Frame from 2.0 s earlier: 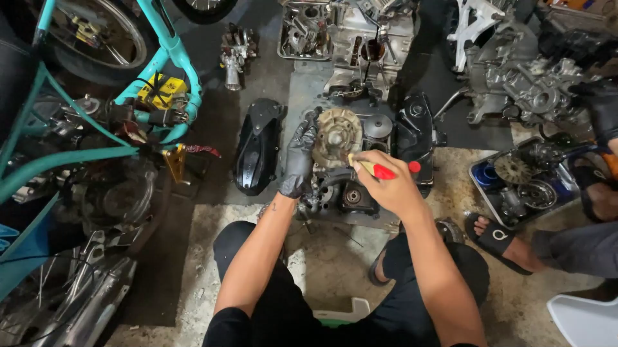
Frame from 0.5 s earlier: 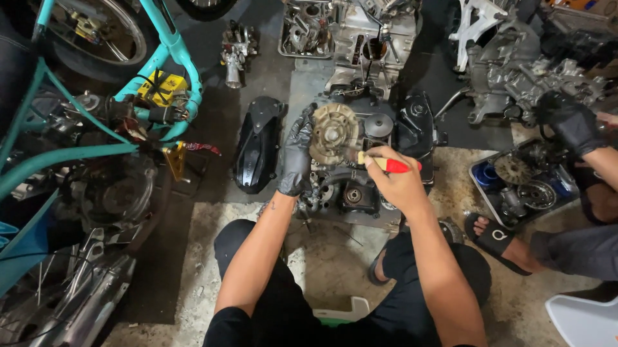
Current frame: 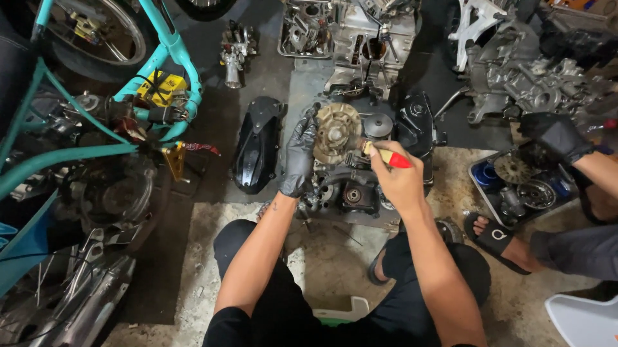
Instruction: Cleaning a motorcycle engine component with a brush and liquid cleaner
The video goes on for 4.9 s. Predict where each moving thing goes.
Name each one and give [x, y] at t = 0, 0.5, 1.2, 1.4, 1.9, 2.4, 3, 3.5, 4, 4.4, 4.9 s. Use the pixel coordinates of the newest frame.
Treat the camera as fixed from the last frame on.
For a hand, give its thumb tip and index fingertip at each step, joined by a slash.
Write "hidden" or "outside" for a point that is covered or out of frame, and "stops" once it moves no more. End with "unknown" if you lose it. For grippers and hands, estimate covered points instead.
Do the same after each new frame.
cream finned cooling fan: [335, 133] [335, 132] [335, 132] [335, 131] [331, 129] [329, 128] [335, 133] [344, 141] [348, 145] stops
left hand: [312, 121]/[309, 111] [312, 122]/[310, 111] [312, 121]/[309, 110] [313, 119]/[309, 108] [311, 126]/[305, 108] [303, 121]/[312, 115] [314, 120]/[314, 112] [318, 129]/[320, 122] [326, 132]/[325, 124] [336, 138]/[332, 123] [325, 138]/[327, 126]
right hand: [371, 152]/[371, 149] [379, 153]/[379, 149] [374, 150]/[374, 147] [386, 146]/[384, 143] [377, 151]/[376, 150] [372, 156]/[372, 154] [381, 147]/[378, 142] [369, 153]/[369, 146] [364, 154]/[366, 148] [354, 161]/[359, 154] [366, 150]/[372, 147]

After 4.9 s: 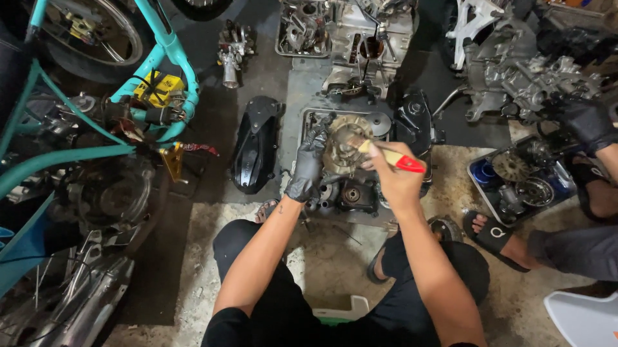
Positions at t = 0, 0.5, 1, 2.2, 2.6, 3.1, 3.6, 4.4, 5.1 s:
cream finned cooling fan: [347, 145] [346, 145] [345, 145] [341, 143] [340, 143] [340, 132] [351, 144] [360, 147] [356, 144]
paintbrush with red-tipped wooden handle: [381, 152] [369, 158] [379, 152] [377, 154] [377, 159] [383, 145] [401, 148] [411, 153] [409, 151]
left hand: [323, 138]/[325, 125] [331, 135]/[329, 121] [329, 134]/[329, 122] [313, 133]/[316, 126] [318, 132]/[320, 123] [343, 140]/[340, 120] [362, 171]/[371, 157] [368, 179]/[375, 156] [336, 132]/[327, 131]
right hand: [364, 149]/[370, 147] [354, 155]/[361, 149] [368, 152]/[373, 144] [369, 156]/[364, 149] [370, 161]/[366, 154] [380, 143]/[379, 139] [386, 138]/[387, 142] [385, 144]/[386, 145] [390, 138]/[385, 141]

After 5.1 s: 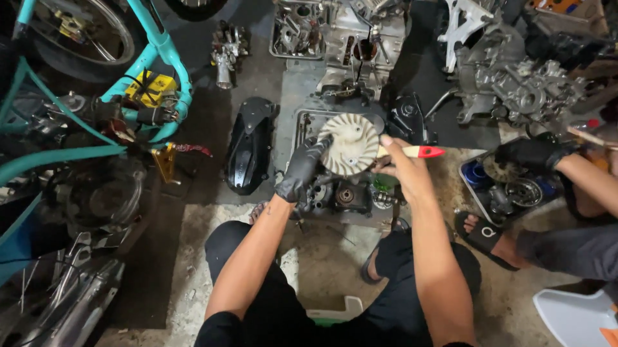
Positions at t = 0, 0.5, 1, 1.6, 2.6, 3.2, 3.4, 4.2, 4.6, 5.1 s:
cream finned cooling fan: [349, 145] [331, 134] [332, 134] [332, 134] [331, 135] [328, 133] stops
paintbrush with red-tipped wooden handle: [401, 151] [419, 147] [394, 148] [394, 151] [386, 151] [380, 155] [372, 159] [373, 156] [369, 161] [366, 167]
left hand: [329, 132]/[320, 131] [318, 120]/[314, 122] [322, 126]/[314, 125] [322, 130]/[313, 127] [324, 129]/[316, 125] [316, 124]/[311, 123] [308, 132]/[304, 132] [313, 121]/[308, 122] stops
right hand: [382, 138]/[377, 141] [419, 128]/[408, 139] [379, 146]/[383, 142] [379, 147]/[385, 143] [379, 148]/[377, 145] [370, 153]/[368, 150] [363, 157]/[364, 155] [366, 153]/[366, 151] [358, 160]/[357, 158] [350, 166]/[347, 162]

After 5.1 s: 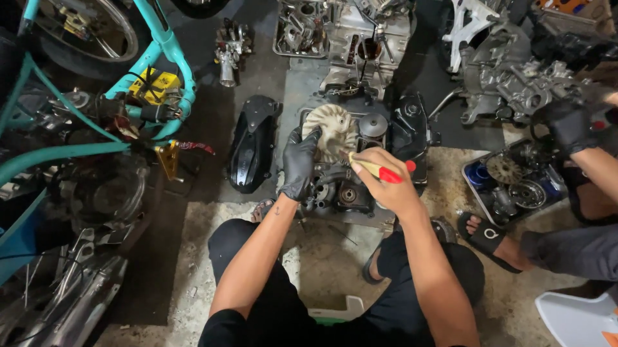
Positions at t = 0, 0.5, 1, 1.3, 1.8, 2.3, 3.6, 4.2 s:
cream finned cooling fan: [329, 132] [328, 132] [324, 127] [325, 127] [323, 126] [326, 126] [337, 135] [341, 141]
paintbrush with red-tipped wooden handle: [370, 167] [368, 169] [372, 163] [372, 166] [379, 162] [382, 156] [393, 150] [383, 155]
left hand: [318, 125]/[311, 124] [317, 124]/[310, 126] [310, 121]/[305, 123] [311, 119]/[306, 119] [308, 131]/[304, 132] [317, 119]/[311, 116] [315, 144]/[313, 131] [317, 153]/[316, 132]
right hand: [354, 166]/[351, 162] [358, 171]/[356, 169] [364, 162]/[362, 160] [364, 165]/[362, 165] [369, 159]/[368, 158] [373, 154]/[371, 152] [386, 145]/[383, 140] [372, 151]/[371, 146]

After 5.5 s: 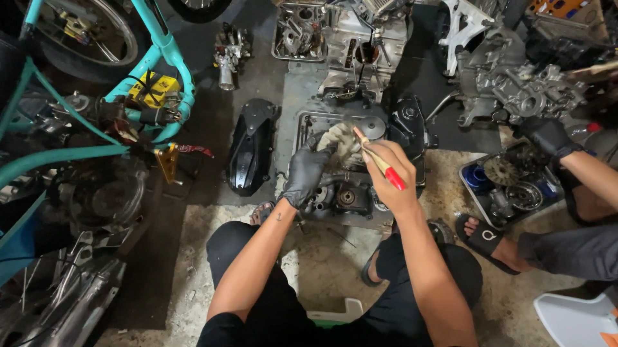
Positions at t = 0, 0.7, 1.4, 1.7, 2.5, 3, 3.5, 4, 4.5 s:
cream finned cooling fan: [339, 147] [339, 149] [339, 150] [339, 153] [337, 148] [336, 137] [335, 134] [333, 134] [333, 128]
paintbrush with red-tipped wooden handle: [375, 157] [371, 156] [372, 158] [370, 158] [372, 162] [383, 155] [373, 159] [355, 168] [364, 158]
left hand: [329, 145]/[323, 136] [333, 152]/[329, 145] [338, 144]/[334, 139] [331, 153]/[326, 149] [329, 150]/[320, 141] [322, 138]/[314, 134] [326, 139]/[318, 133] [309, 126]/[308, 126] [313, 130]/[309, 126]
right hand: [367, 154]/[364, 148] [363, 157]/[362, 152] [365, 157]/[361, 154] [363, 160]/[361, 154] [362, 158]/[360, 155] [375, 152]/[373, 148] [362, 158]/[361, 154] [347, 171]/[345, 166] [357, 159]/[356, 156]

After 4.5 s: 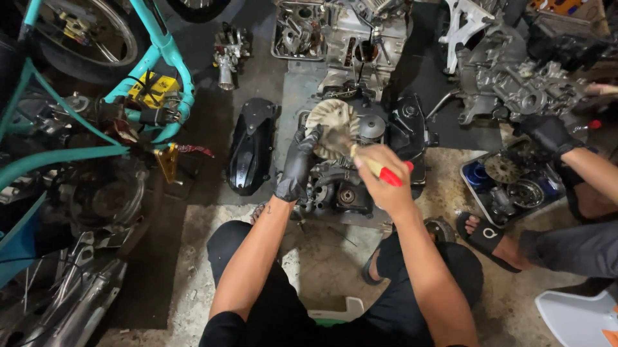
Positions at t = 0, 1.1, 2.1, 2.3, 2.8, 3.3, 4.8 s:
cream finned cooling fan: [332, 128] [324, 127] [329, 189] [335, 208] [341, 215] [319, 187] [322, 171]
paintbrush with red-tipped wooden handle: [363, 159] [398, 144] [371, 150] [366, 148] [356, 146] [319, 127] [330, 124]
green plastic bottle with red cap: [404, 171] [404, 171] [404, 171] [404, 171] [404, 171] [404, 171] [346, 88]
left hand: [312, 130]/[309, 126] [305, 123]/[303, 121] [330, 159]/[333, 161] [341, 177]/[345, 177] [354, 179]/[355, 175] [318, 156]/[318, 148] [327, 145]/[333, 148]
right hand: [355, 160]/[355, 156] [395, 139]/[397, 135] [369, 163]/[365, 149] [362, 163]/[359, 151] [356, 159]/[348, 151] [394, 179]/[420, 166] [357, 128]/[362, 105]

